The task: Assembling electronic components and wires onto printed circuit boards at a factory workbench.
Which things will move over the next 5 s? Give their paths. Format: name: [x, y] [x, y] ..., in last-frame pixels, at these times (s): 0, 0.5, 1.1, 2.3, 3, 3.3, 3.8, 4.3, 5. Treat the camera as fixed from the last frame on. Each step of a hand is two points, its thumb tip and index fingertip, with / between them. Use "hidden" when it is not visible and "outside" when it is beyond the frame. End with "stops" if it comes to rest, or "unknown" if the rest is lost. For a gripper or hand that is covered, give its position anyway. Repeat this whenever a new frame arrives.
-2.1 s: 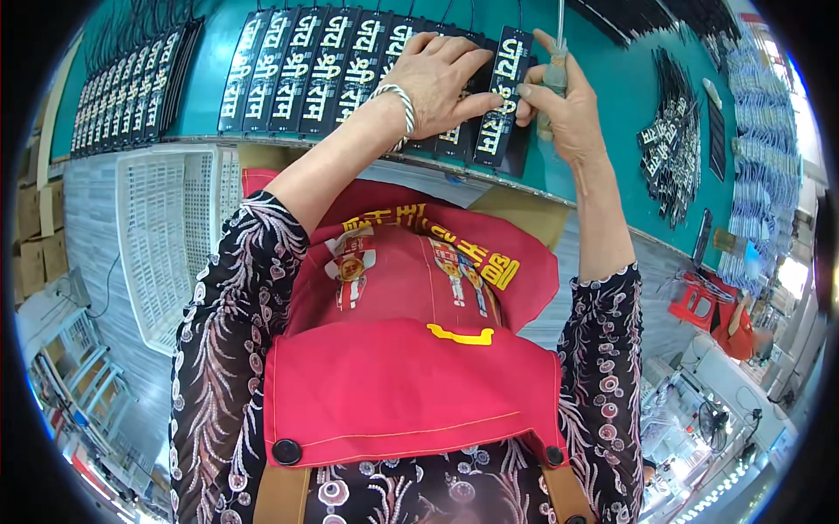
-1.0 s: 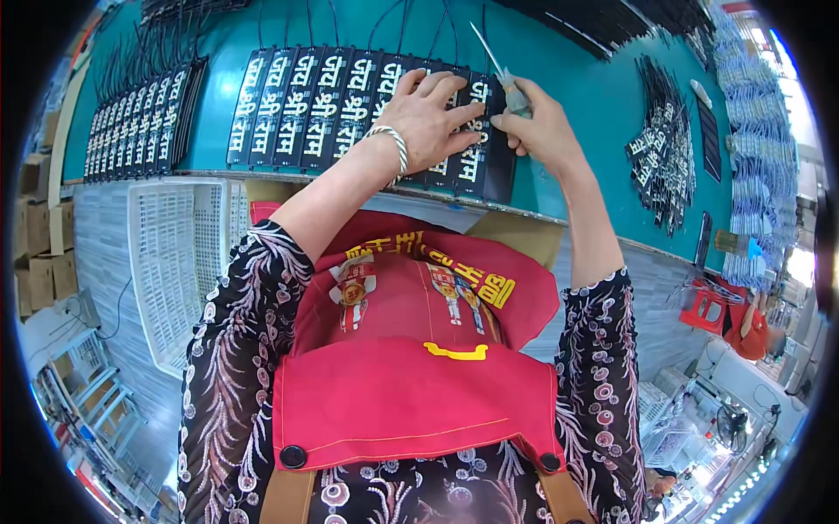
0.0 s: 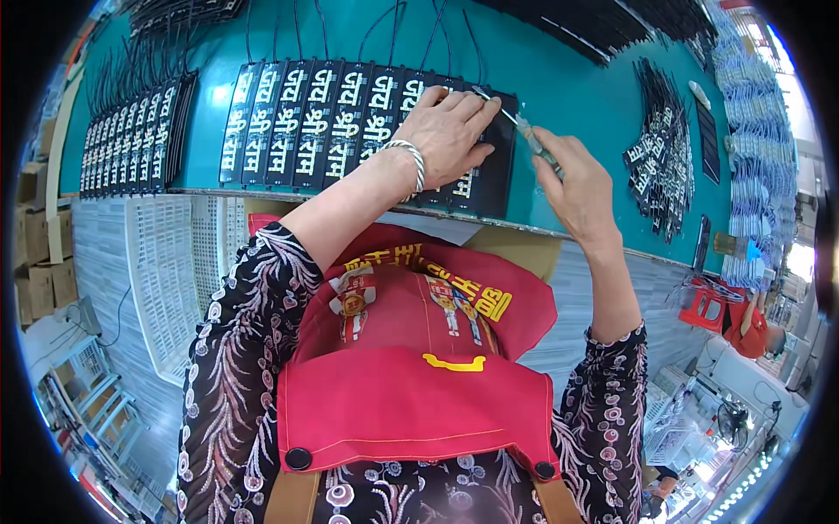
flat screwdriver with green handle: [523, 126] [516, 86] [496, 68] [521, 245] [518, 232] [513, 218] [526, 231] [647, 169] [687, 164]
left hand: [486, 148]/[497, 101] [480, 125]/[489, 76] [470, 111]/[476, 65] [510, 254]/[537, 215] [508, 233]/[528, 196] [504, 219]/[522, 176] [516, 240]/[535, 197] [660, 472]/[720, 402] [680, 487]/[702, 455]
right hand: [540, 161]/[539, 133] [545, 106]/[539, 88] [527, 81]/[520, 67] [527, 251]/[515, 243] [521, 233]/[508, 223] [522, 217]/[508, 212] [540, 245]/[521, 221] [631, 199]/[640, 196] [670, 178]/[682, 178]

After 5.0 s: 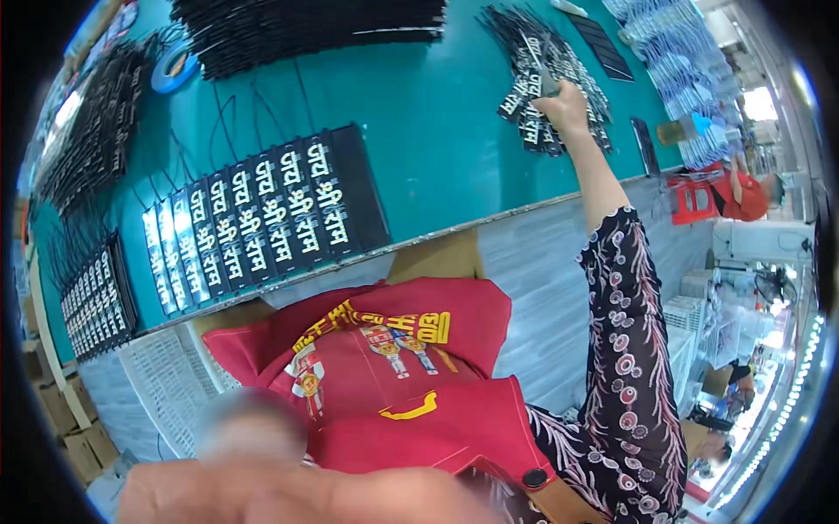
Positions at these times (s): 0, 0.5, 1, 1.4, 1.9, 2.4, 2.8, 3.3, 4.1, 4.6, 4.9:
flat screwdriver with green handle: [545, 76] [554, 76] [450, 75] [332, 129] [325, 138] [317, 144] [360, 162] [342, 156] [306, 129] [279, 100] [331, 167]
lettered circuit strip with wire: hidden hidden [426, 126] [357, 170] [352, 187] stops
left hand: outside/[547, 512] outside unknown
right hand: [533, 102]/[549, 94] [548, 107]/[552, 102] [418, 125]/[436, 60] [316, 185]/[313, 120] [315, 189]/[304, 136] [325, 191]/[321, 141] [382, 195]/[380, 150] [367, 182]/[358, 151] [327, 134]/[323, 117] [286, 86]/[299, 78] [351, 186]/[350, 162]

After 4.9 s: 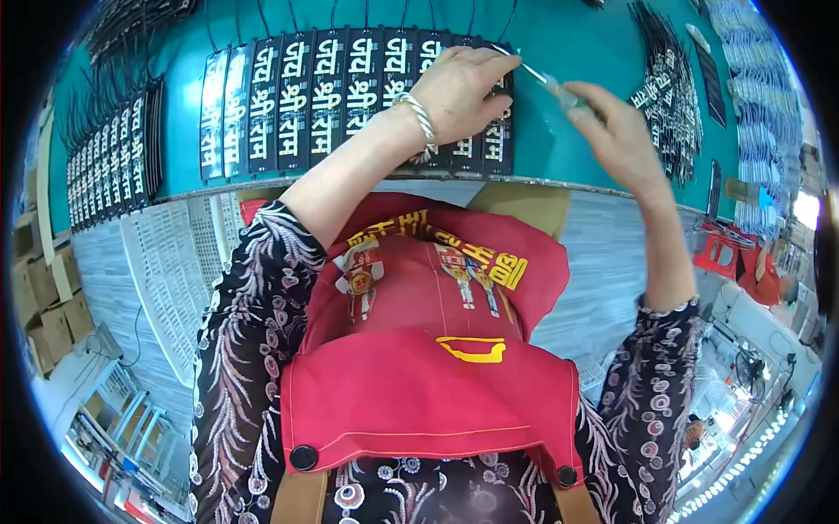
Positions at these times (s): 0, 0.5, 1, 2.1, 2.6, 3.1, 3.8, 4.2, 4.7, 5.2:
flat screwdriver with green handle: [553, 86] [601, 128] [600, 129] [564, 67] [531, 47] [438, 50] [639, 92] [709, 116] [695, 138] [768, 217]
black slotted panel filled with lettered strips: [354, 98] [354, 98] [354, 98] [342, 95] [335, 92] [296, 108] [441, 95] [500, 95] [473, 90] [473, 90]
lettered circuit strip with wire: [464, 105] [464, 105] [464, 105] [464, 105] [472, 96] [450, 109] [523, 92] [572, 105] hidden hidden
lettered circuit strip with wire: [497, 111] [497, 111] [497, 111] [497, 111] [504, 100] [483, 113] [546, 95] [598, 113] hidden hidden
left hand: [502, 101]/[515, 57] [287, 196]/[290, 167] [206, 214]/[207, 195] [194, 206]/[168, 190] [161, 191]/[167, 181] [124, 232]/[132, 226] [330, 201]/[335, 193] [386, 188]/[358, 199] [424, 19]/[358, 3] unknown
right hand: [573, 115]/[569, 92] [598, 152]/[591, 133] [602, 147]/[586, 134] [536, 108]/[542, 100] [500, 87]/[513, 80] [417, 117]/[425, 61] [627, 127]/[623, 115] [702, 152]/[695, 135] [693, 172]/[688, 150] [763, 220]/[763, 218]

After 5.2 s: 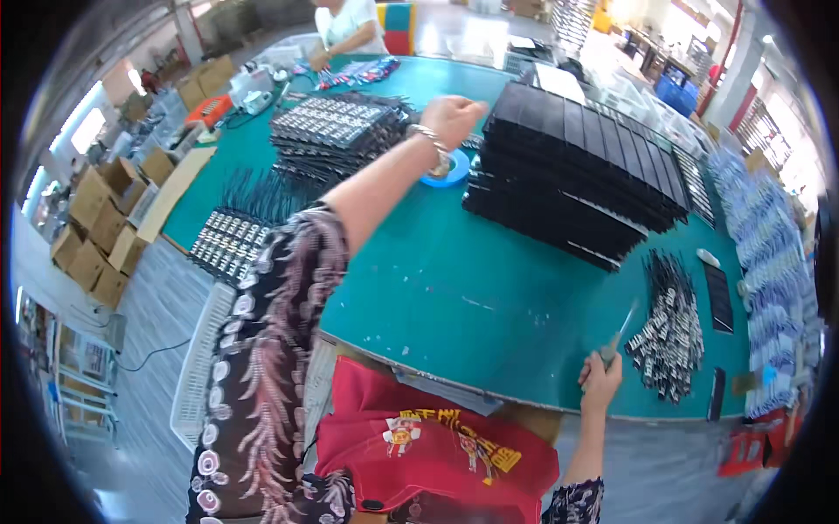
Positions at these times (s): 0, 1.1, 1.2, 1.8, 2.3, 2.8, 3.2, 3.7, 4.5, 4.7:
flat screwdriver with green handle: [613, 343] [582, 349] [587, 350] [610, 349] [672, 307] [699, 299] [544, 224] [415, 255] [411, 262] [413, 263]
black slotted panel: [583, 141] [538, 136] [536, 134] [498, 348] stops
lettered circuit strip with wire: hidden hidden hidden hidden hidden hidden [491, 262] [381, 305] [391, 311] [396, 309]
left hand: [488, 109]/[477, 120] [440, 146]/[434, 123] [430, 156]/[425, 132] [418, 331]/[415, 311] [457, 350]/[464, 312] [445, 355]/[450, 311] [377, 337]/[380, 299] [358, 344]/[351, 325] [382, 347]/[381, 325] [409, 329]/[405, 301]
right hand: [595, 354]/[600, 352] [567, 359]/[574, 353] [567, 360]/[574, 353] [587, 359]/[595, 356] [664, 318]/[683, 314] [685, 319]/[690, 310] [502, 248]/[530, 219] [392, 283]/[403, 263] [405, 291]/[413, 273] [408, 291]/[416, 273]

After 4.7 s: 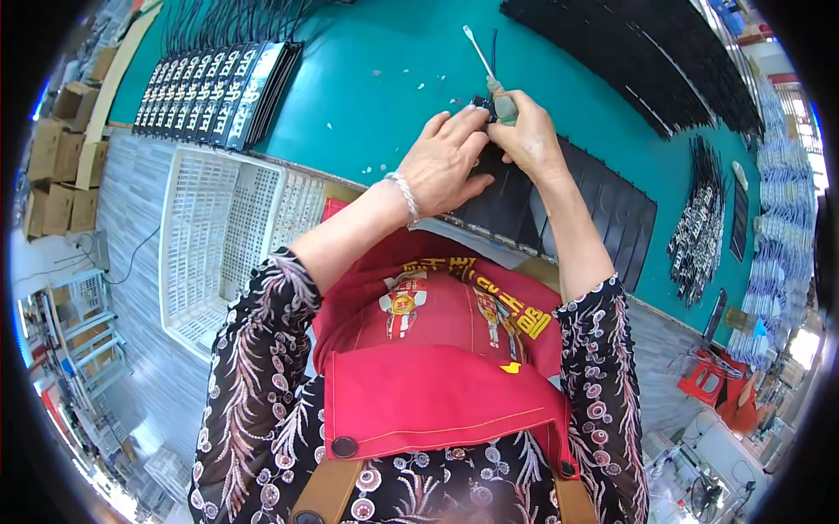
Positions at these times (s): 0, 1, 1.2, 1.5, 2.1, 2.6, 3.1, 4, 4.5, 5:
flat screwdriver with green handle: [496, 88] [527, 119] [524, 111] [517, 91] [520, 63] [713, 192] [730, 212] [626, 123] [602, 129] [608, 147]
lettered circuit strip with wire: [468, 148] hidden hidden hidden hidden hidden hidden [497, 142] stops
lettered circuit strip with wire: hidden hidden hidden hidden hidden hidden hidden [580, 147] [566, 168] [574, 166]
left hand: [489, 178]/[488, 140] [495, 143]/[504, 97] [494, 139]/[502, 92] [487, 131]/[495, 79] [491, 102]/[494, 57] [551, 147]/[564, 124] [588, 179]/[595, 150] [535, 185]/[549, 162] [551, 193]/[560, 157] [578, 192]/[572, 167]
right hand: [487, 124]/[494, 102] [549, 153]/[550, 124] [547, 145]/[546, 117] [542, 116]/[534, 94] [541, 78]/[540, 72] [705, 202]/[714, 203] [715, 222]/[718, 220] [597, 139]/[611, 112] [581, 152]/[586, 127] [611, 176]/[616, 151]

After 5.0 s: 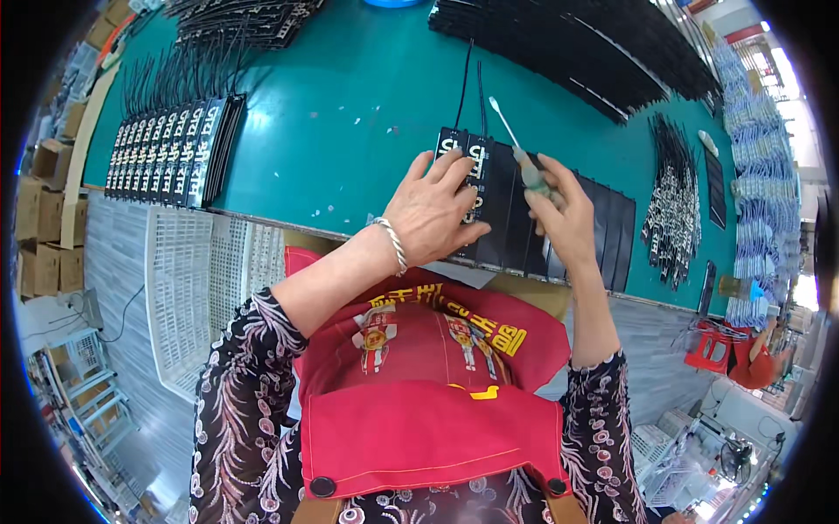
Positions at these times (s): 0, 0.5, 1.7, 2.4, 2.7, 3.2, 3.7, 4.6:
flat screwdriver with green handle: [522, 157] [526, 172] [514, 107] [626, 182] [646, 170] [656, 112] [641, 106] [612, 122]
left hand: [479, 223]/[469, 192] [493, 189]/[498, 147] [489, 165]/[488, 109] [509, 197]/[513, 164] [534, 173]/[538, 143] [581, 101]/[584, 78] [546, 101]/[549, 79] [507, 120]/[507, 102]
right hand: [527, 195]/[535, 161] [544, 202]/[547, 181] [538, 119]/[531, 113] [615, 205]/[618, 196] [634, 194]/[637, 187] [650, 126]/[652, 124] [633, 121]/[634, 121] [601, 139]/[606, 139]

